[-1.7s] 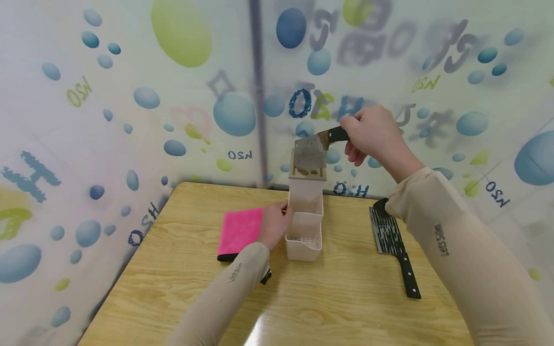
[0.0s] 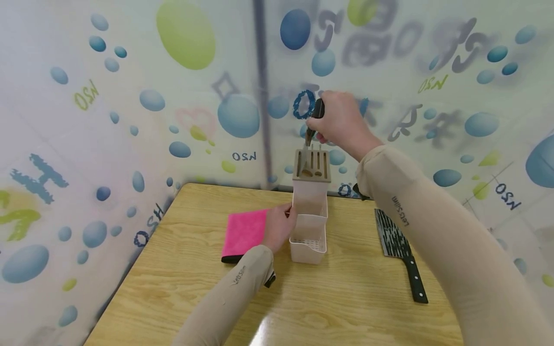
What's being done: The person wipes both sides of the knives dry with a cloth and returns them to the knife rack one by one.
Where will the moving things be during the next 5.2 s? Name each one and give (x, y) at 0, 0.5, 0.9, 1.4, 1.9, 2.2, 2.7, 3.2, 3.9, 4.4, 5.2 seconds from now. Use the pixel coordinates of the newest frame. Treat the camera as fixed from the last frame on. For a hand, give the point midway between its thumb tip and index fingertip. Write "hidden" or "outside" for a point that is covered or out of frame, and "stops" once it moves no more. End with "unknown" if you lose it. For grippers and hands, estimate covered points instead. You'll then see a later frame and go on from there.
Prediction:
small cleaver with silver blade and black handle: (309, 139) (308, 139) (307, 140) (303, 143) (301, 146) (301, 147) (300, 149) (299, 152) (299, 154) (300, 146) (300, 146)
right hand: (307, 116) (306, 116) (304, 119) (297, 127) (292, 128) (290, 127) (291, 134) (291, 136) (292, 138) (305, 142) (371, 168)

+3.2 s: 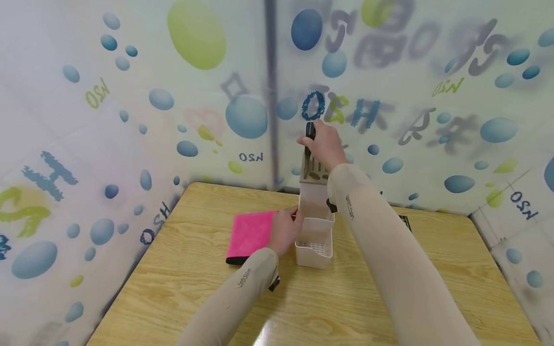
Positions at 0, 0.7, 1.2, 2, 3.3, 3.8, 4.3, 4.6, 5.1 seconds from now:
large black cleaver with striped blade: (405, 222) (405, 222) (405, 222) (405, 222) (405, 222) (405, 222) (428, 261) (428, 261) (421, 256)
pink cloth with black edge: (251, 236) (251, 236) (251, 236) (251, 236) (265, 231) stops
left hand: (298, 210) (298, 211) (298, 210) (289, 210) (258, 236) (258, 238) stops
right hand: (299, 138) (301, 140) (314, 144) (381, 172) (422, 251) (421, 272) (418, 288) (418, 292) (404, 278)

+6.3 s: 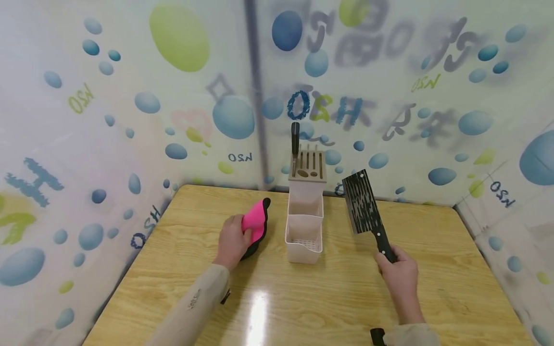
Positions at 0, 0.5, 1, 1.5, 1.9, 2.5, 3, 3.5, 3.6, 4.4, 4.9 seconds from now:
large black cleaver with striped blade: (365, 213) (353, 205) (334, 204) (321, 207) (319, 206) (316, 205) (318, 205) (320, 207) (321, 207) (312, 177) (317, 177)
pink cloth with black edge: (255, 222) (260, 203) (279, 187) (276, 174) (276, 171) (273, 164) (277, 171) (280, 178) (280, 180) (286, 191) (290, 191)
left hand: (243, 223) (250, 202) (271, 186) (287, 179) (288, 177) (284, 169) (291, 180) (296, 190) (298, 192) (309, 208) (315, 210)
right hand: (373, 252) (366, 244) (350, 244) (339, 245) (337, 245) (337, 248) (335, 246) (335, 242) (334, 241) (333, 236) (335, 235)

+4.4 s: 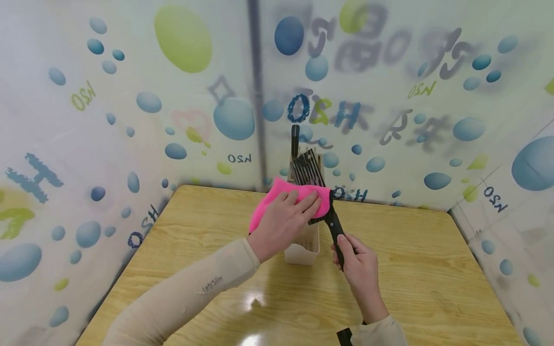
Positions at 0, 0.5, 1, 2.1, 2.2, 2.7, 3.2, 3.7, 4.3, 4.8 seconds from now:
large black cleaver with striped blade: (312, 178) (316, 178) (321, 181) (320, 205) (319, 205) (316, 205) (318, 205) (325, 208) (324, 214) (320, 211)
pink cloth with black edge: (286, 191) (290, 191) (288, 194) (272, 180) (271, 178) (267, 173) (271, 177) (280, 184) (284, 185) (277, 181)
left hand: (308, 208) (314, 211) (313, 212) (294, 195) (292, 192) (287, 182) (293, 189) (304, 199) (308, 202) (300, 197)

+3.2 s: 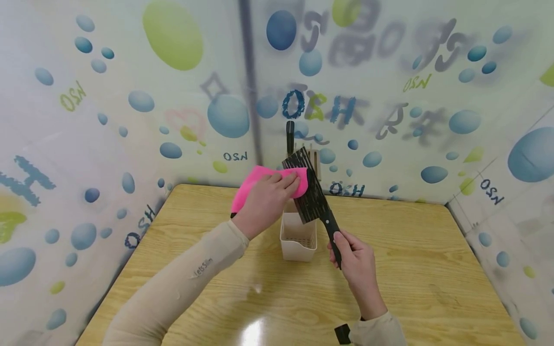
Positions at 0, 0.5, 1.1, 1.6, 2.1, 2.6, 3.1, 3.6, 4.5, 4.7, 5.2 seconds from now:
large black cleaver with striped blade: (314, 202) (321, 205) (320, 211) (316, 208) (308, 206) (305, 205) (309, 203) (316, 203) (316, 173) (319, 174) (325, 180)
pink cloth with black edge: (266, 175) (275, 182) (279, 182) (272, 179) (262, 170) (254, 165) (261, 165) (273, 173) (284, 183) (283, 183) (280, 184)
left hand: (288, 186) (300, 196) (303, 199) (296, 195) (287, 183) (278, 173) (284, 176) (298, 187) (311, 203) (310, 203) (305, 206)
right hand: (328, 234) (330, 232) (330, 234) (328, 236) (326, 239) (325, 241) (326, 236) (329, 233) (335, 228) (337, 228) (341, 227)

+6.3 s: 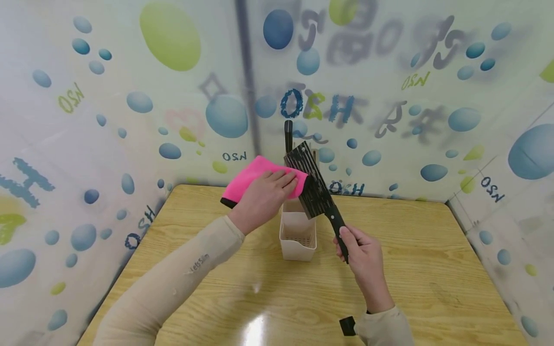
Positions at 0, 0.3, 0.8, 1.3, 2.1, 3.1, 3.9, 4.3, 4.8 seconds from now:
large black cleaver with striped blade: (316, 193) (311, 194) (311, 193) (311, 197) (307, 164) (316, 170) (318, 168) (314, 161) (314, 162)
pink cloth with black edge: (259, 171) (254, 167) (256, 164) (265, 167) (281, 177) (291, 192) (292, 186) (289, 176) (287, 176)
left hand: (287, 186) (281, 180) (282, 176) (292, 181) (309, 196) (320, 215) (322, 205) (320, 195) (317, 193)
right hand: (334, 229) (330, 232) (326, 229) (322, 229) (324, 222) (329, 218) (330, 223) (333, 222) (330, 227)

